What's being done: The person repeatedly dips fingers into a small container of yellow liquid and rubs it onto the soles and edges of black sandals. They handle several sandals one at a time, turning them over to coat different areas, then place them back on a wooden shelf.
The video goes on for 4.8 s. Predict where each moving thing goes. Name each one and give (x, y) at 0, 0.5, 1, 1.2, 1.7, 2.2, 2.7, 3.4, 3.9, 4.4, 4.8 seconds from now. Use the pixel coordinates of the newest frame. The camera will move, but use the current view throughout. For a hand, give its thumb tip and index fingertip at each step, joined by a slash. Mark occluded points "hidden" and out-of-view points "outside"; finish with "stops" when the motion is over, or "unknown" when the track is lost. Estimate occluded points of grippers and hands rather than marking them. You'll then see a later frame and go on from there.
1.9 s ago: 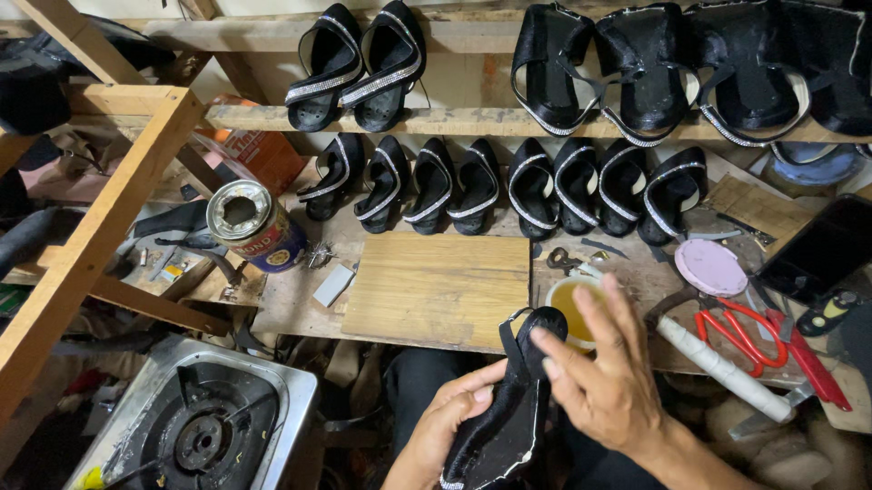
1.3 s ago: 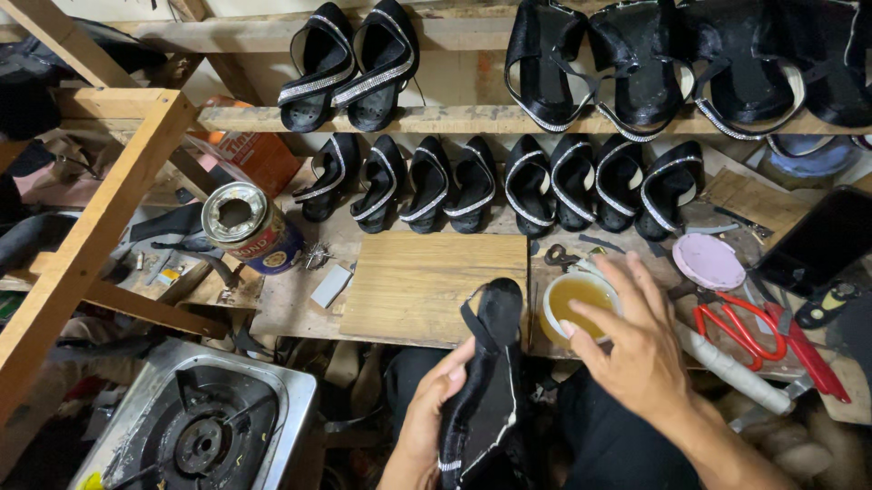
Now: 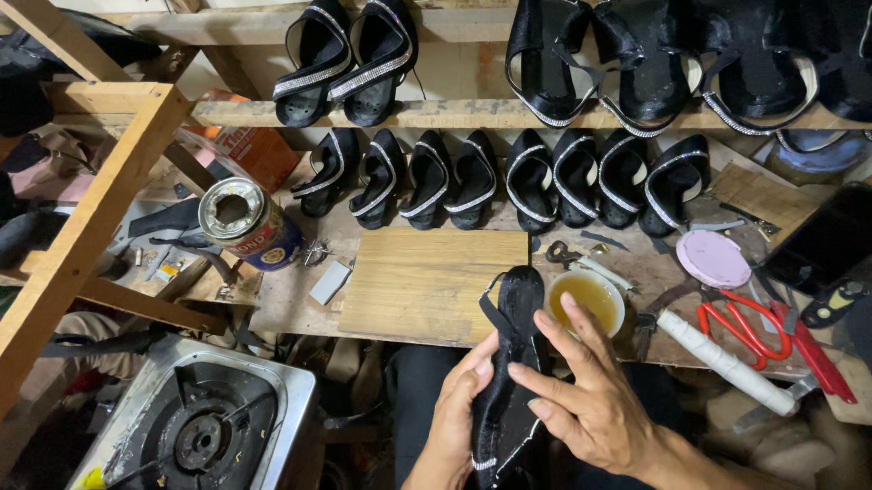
black sandal with rhinestone strap: (511, 381) (489, 364) (514, 362) (519, 363) (520, 361) (505, 357) (495, 347) (503, 342) (512, 337) stops
left hand: (486, 365)/(507, 333) (454, 346)/(479, 320) (481, 351)/(501, 317) (487, 354)/(509, 319) (490, 345)/(511, 311) (473, 331)/(500, 306) (459, 326)/(485, 302) (468, 317)/(495, 292) (477, 314)/(508, 286) (480, 307)/(511, 287) (483, 302)/(510, 288)
right hand: (536, 400)/(517, 367) (573, 341)/(588, 307) (547, 420)/(527, 372) (541, 401)/(519, 352) (535, 406)/(515, 369) (543, 386)/(533, 355) (586, 331)/(602, 316) (582, 365)/(572, 355) (517, 412)/(497, 363) (521, 422)/(497, 391) (517, 426)/(497, 393)

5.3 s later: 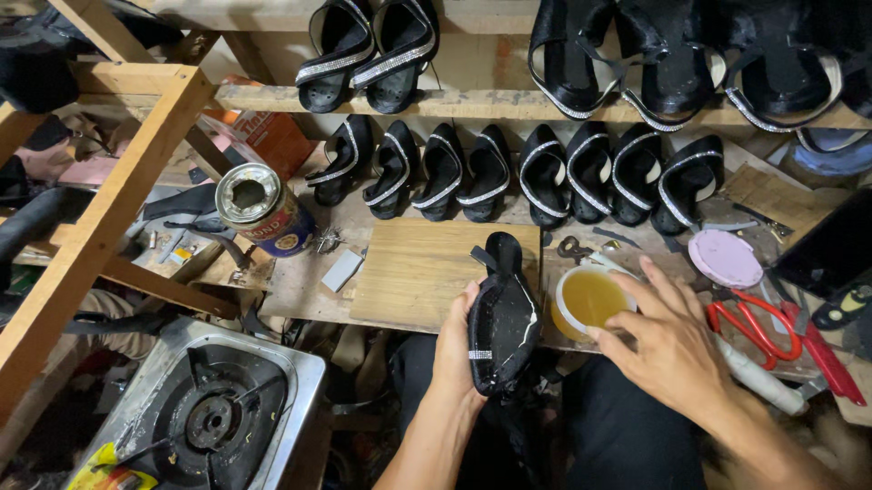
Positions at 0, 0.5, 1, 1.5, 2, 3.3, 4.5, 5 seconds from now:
black sandal with rhinestone strap: (503, 317) (516, 314) (521, 317) (529, 329) (540, 357) (531, 381) (528, 386) (504, 356)
left hand: (470, 286)/(500, 279) (484, 281)/(516, 287) (487, 286)/(518, 289) (498, 317)/(528, 278) (506, 358)/(535, 316) (497, 382)/(527, 340) (485, 387)/(519, 371) (472, 356)/(492, 337)
right hand: (598, 337)/(612, 323) (546, 416)/(530, 372) (533, 416)/(513, 384) (536, 396)/(516, 361) (569, 361)/(553, 327) (591, 335)/(586, 297) (612, 302)/(608, 272) (605, 328)/(617, 325)

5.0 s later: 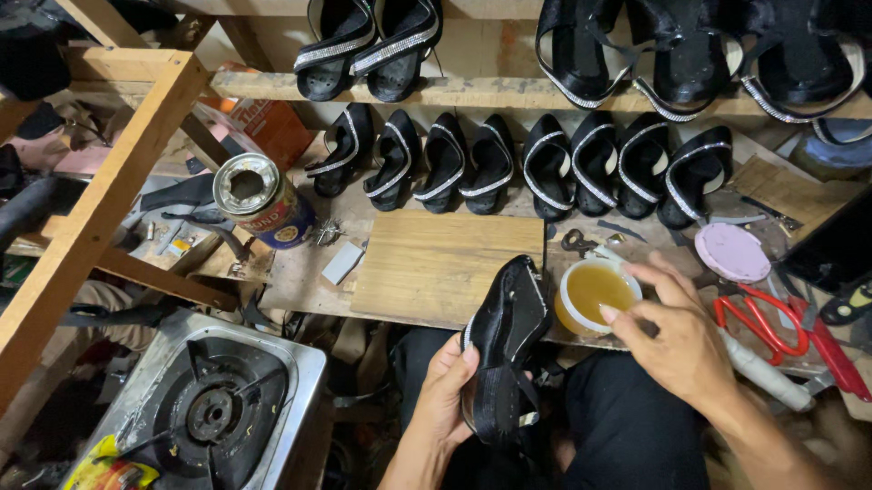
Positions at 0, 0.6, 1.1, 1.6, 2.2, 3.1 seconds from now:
black sandal with rhinestone strap: (505, 350) (535, 350) (530, 347) (537, 346) (487, 321) (511, 324)
left hand: (473, 350)/(494, 331) (503, 349)/(524, 335) (501, 342)/(520, 327) (502, 338)/(521, 326) (457, 335)/(471, 307) (475, 339)/(493, 310)
right hand: (608, 322)/(620, 320) (554, 421)/(535, 378) (557, 436)/(532, 406) (550, 450)/(526, 417) (599, 348)/(603, 319) (549, 433)/(524, 383)

